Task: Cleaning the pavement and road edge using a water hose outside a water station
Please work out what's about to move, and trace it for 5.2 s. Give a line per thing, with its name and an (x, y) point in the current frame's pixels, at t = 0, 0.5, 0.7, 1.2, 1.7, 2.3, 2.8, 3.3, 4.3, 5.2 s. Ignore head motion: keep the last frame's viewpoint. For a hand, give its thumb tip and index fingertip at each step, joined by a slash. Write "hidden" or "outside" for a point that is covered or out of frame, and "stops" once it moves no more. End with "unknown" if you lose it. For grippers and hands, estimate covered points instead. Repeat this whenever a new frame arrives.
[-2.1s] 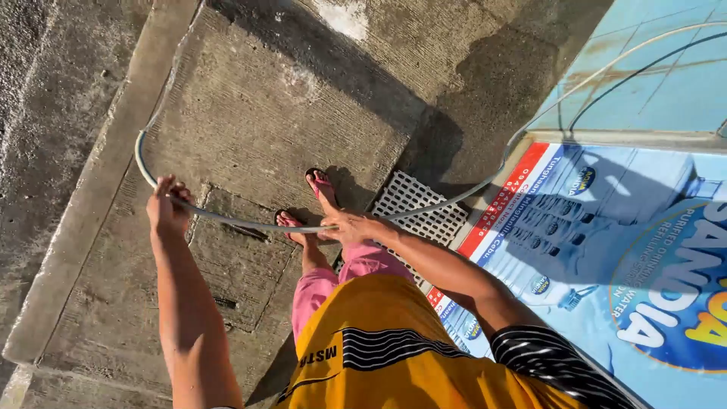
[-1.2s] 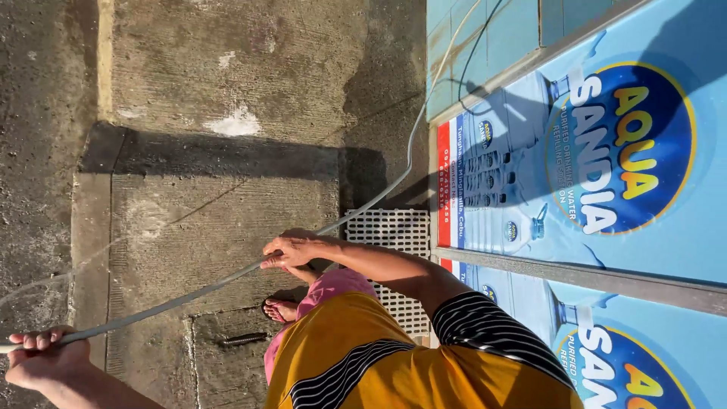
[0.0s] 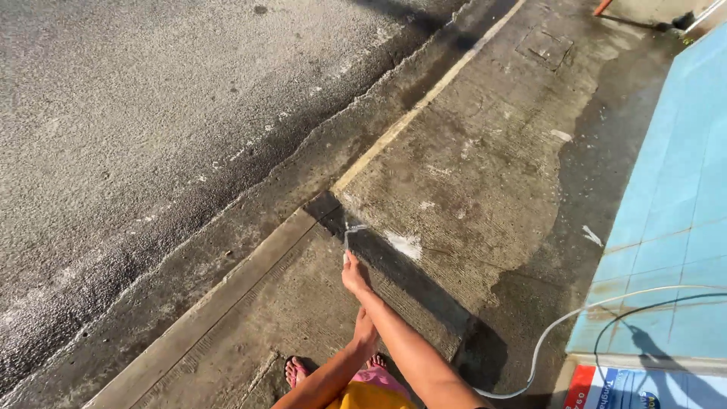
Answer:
grey water hose: (534, 361) (348, 265) (352, 257) (456, 316) (433, 297) (419, 298) (416, 273) (415, 277) (416, 272) (413, 262)
left hand: (382, 301)/(380, 301) (290, 329)/(297, 326) (215, 383)/(226, 384) (187, 377)/(191, 387) (189, 307)/(192, 311) (154, 356)/(160, 359) (180, 317)/(185, 321) (170, 342)/(174, 346) stops
right hand: (346, 260)/(347, 250) (346, 267)/(342, 260) (352, 256)/(347, 252) (312, 249)/(310, 246) (320, 243)/(318, 238) (336, 218)/(336, 215) (354, 198)/(354, 192) (329, 200)/(326, 196) (339, 186)/(337, 179) (358, 164)/(355, 155)

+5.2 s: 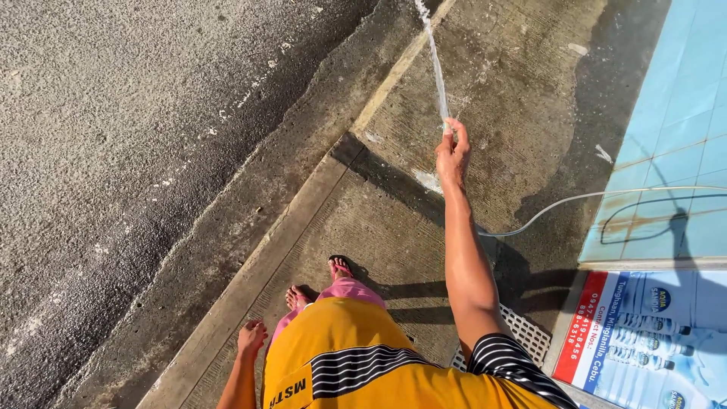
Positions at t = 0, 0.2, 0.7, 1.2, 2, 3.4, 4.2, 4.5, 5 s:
grey water hose: (523, 228) (522, 229) (525, 226) (527, 217) (531, 212) (527, 230) (507, 179) (481, 160) (438, 156)
left hand: (262, 318)/(266, 320) (263, 319)/(266, 321) (262, 317)/(266, 321) (263, 316)/(267, 319) (263, 315)/(263, 316) (275, 317)/(276, 318) (326, 274)/(320, 276) (335, 288)/(331, 293) (305, 280)/(304, 282)
right hand: (450, 130)/(446, 120) (453, 126)/(450, 115) (469, 113)/(466, 102) (490, 94)/(485, 86) (510, 77)/(509, 63) (457, 145)/(450, 138) (456, 94)/(447, 95) (417, 87)/(408, 88) (358, 101)/(351, 104)

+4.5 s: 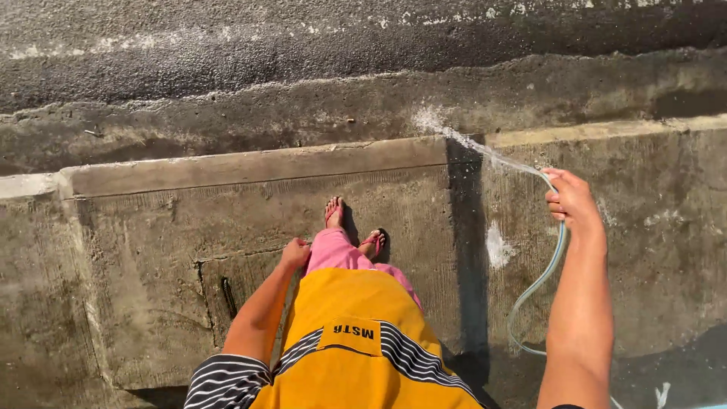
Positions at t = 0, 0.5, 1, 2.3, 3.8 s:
grey water hose: (525, 295) (493, 251) (496, 229) (489, 201) (482, 203)
left hand: (313, 241)/(309, 240) (301, 212)/(301, 212) (299, 231)/(301, 231) (318, 232)/(319, 233) (319, 225)/(322, 226)
right hand: (553, 177)/(545, 168) (487, 132)/(480, 128) (476, 121)/(469, 119) (469, 108)/(461, 105) (460, 116)/(451, 111)

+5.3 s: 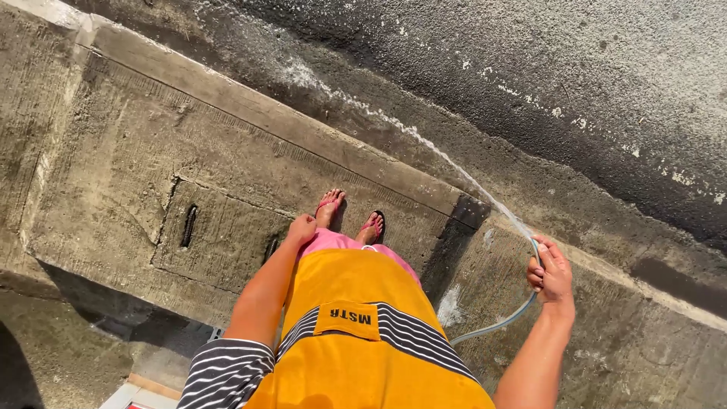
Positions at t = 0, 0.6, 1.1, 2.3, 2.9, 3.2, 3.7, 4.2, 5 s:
grey water hose: (505, 323) (533, 369) (525, 341) (487, 297) (479, 278) (472, 271) (462, 260) (460, 257) (457, 256)
right hand: (541, 246)/(534, 236) (586, 282)/(576, 275) (564, 251)/(557, 244) (502, 203)/(496, 198) (489, 186)/(481, 181) (484, 177)/(477, 170) (468, 169)/(462, 163) (463, 171)/(455, 165) (456, 176)/(448, 170)

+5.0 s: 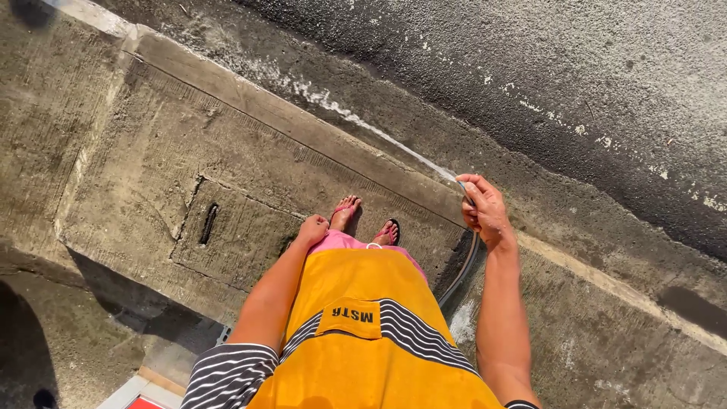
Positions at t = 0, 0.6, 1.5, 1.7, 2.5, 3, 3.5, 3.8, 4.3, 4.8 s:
grey water hose: (467, 264) (459, 271) (452, 279) (451, 282) (426, 259) (397, 361) outside outside outside (444, 400)
left hand: (331, 221)/(331, 220) (333, 220)/(333, 220) (330, 219)/(332, 219) (330, 220)/(331, 220) (302, 214)/(301, 221) (325, 205)/(323, 204) (383, 240)/(381, 230) (423, 265)/(419, 251) (429, 287)/(425, 288) (225, 222)/(244, 198)
right hand: (468, 183)/(461, 177) (449, 201)/(441, 196) (444, 213)/(437, 208) (445, 219)/(439, 214) (429, 259)/(423, 256) (420, 288)/(419, 285) (421, 294)/(419, 288) (421, 312)/(420, 302) (445, 358)/(453, 353) (449, 400)/(457, 399)

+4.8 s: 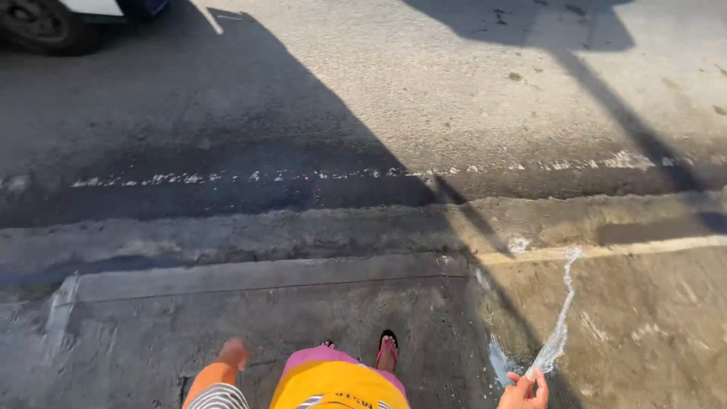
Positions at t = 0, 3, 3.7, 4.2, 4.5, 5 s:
grey water hose: (532, 375) outside outside outside (486, 356) (404, 407)
right hand: (534, 369)/(539, 366) (493, 375)/(495, 368) (522, 368)/(521, 364) (510, 362)/(509, 359) (474, 338)/(474, 335) (455, 353)/(454, 352)

